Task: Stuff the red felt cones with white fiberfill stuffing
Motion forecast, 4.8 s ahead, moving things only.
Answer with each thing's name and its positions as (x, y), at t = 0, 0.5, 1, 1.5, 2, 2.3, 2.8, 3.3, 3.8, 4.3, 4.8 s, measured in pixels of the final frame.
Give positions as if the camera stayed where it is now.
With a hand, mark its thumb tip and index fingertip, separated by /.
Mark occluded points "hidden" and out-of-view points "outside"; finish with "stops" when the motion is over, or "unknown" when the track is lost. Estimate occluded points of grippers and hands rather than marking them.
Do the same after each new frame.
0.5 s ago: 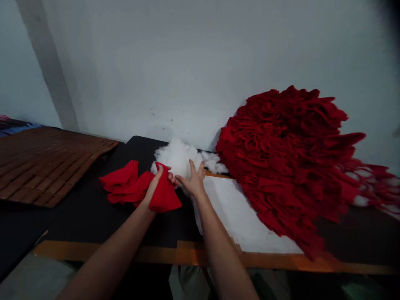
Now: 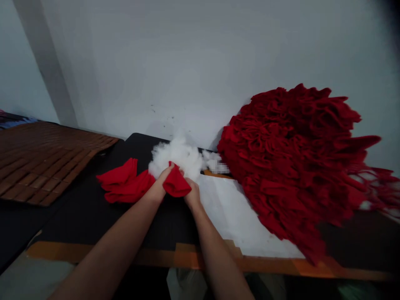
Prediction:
red felt cone: (172, 188) (178, 185) (189, 198) (204, 192) (198, 197) (187, 212) (184, 211) (187, 195) (198, 201) (208, 209) (209, 214)
tuft of white fiberfill: hidden (216, 176) (207, 194) (247, 209) (235, 240) (223, 196) (247, 190) (216, 240) (190, 232) (192, 223) (204, 236)
right hand: (180, 184)/(178, 182) (226, 175)/(227, 168) (196, 214)/(195, 201) (241, 211)/(239, 203) (236, 246)/(235, 227) (222, 199)/(227, 187) (242, 188)/(244, 189) (221, 254)/(219, 241) (196, 237)/(190, 226) (193, 215)/(195, 200) (203, 225)/(201, 210)

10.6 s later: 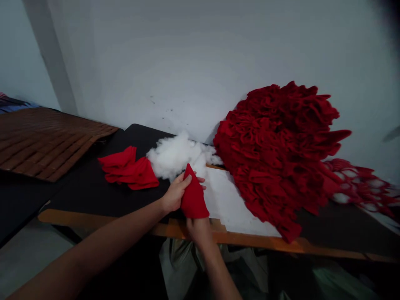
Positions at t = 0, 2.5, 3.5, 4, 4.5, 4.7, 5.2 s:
left hand: (193, 174)/(195, 173) (194, 175)/(199, 176) (194, 177)/(203, 180) (194, 176)/(203, 183) (191, 174)/(200, 179) (195, 178)/(200, 180) (195, 177)/(196, 174)

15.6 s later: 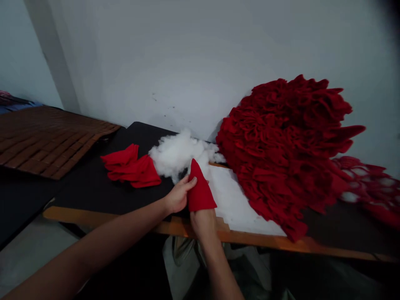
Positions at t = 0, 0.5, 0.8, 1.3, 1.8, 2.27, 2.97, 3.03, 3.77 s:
red felt cone: (200, 190) (197, 189) (196, 186) (195, 188) (199, 186) (194, 185) (180, 167) (183, 169) (189, 177)
tuft of white fiberfill: hidden hidden hidden (187, 211) hidden hidden (180, 183) (181, 185) (187, 190)
left hand: (197, 178)/(200, 174) (196, 178)/(198, 174) (194, 175)/(196, 172) (197, 177)/(200, 177) (195, 174)/(199, 175) (190, 170)/(203, 176) (178, 157)/(185, 160) (181, 160)/(188, 163) (187, 165)/(193, 169)

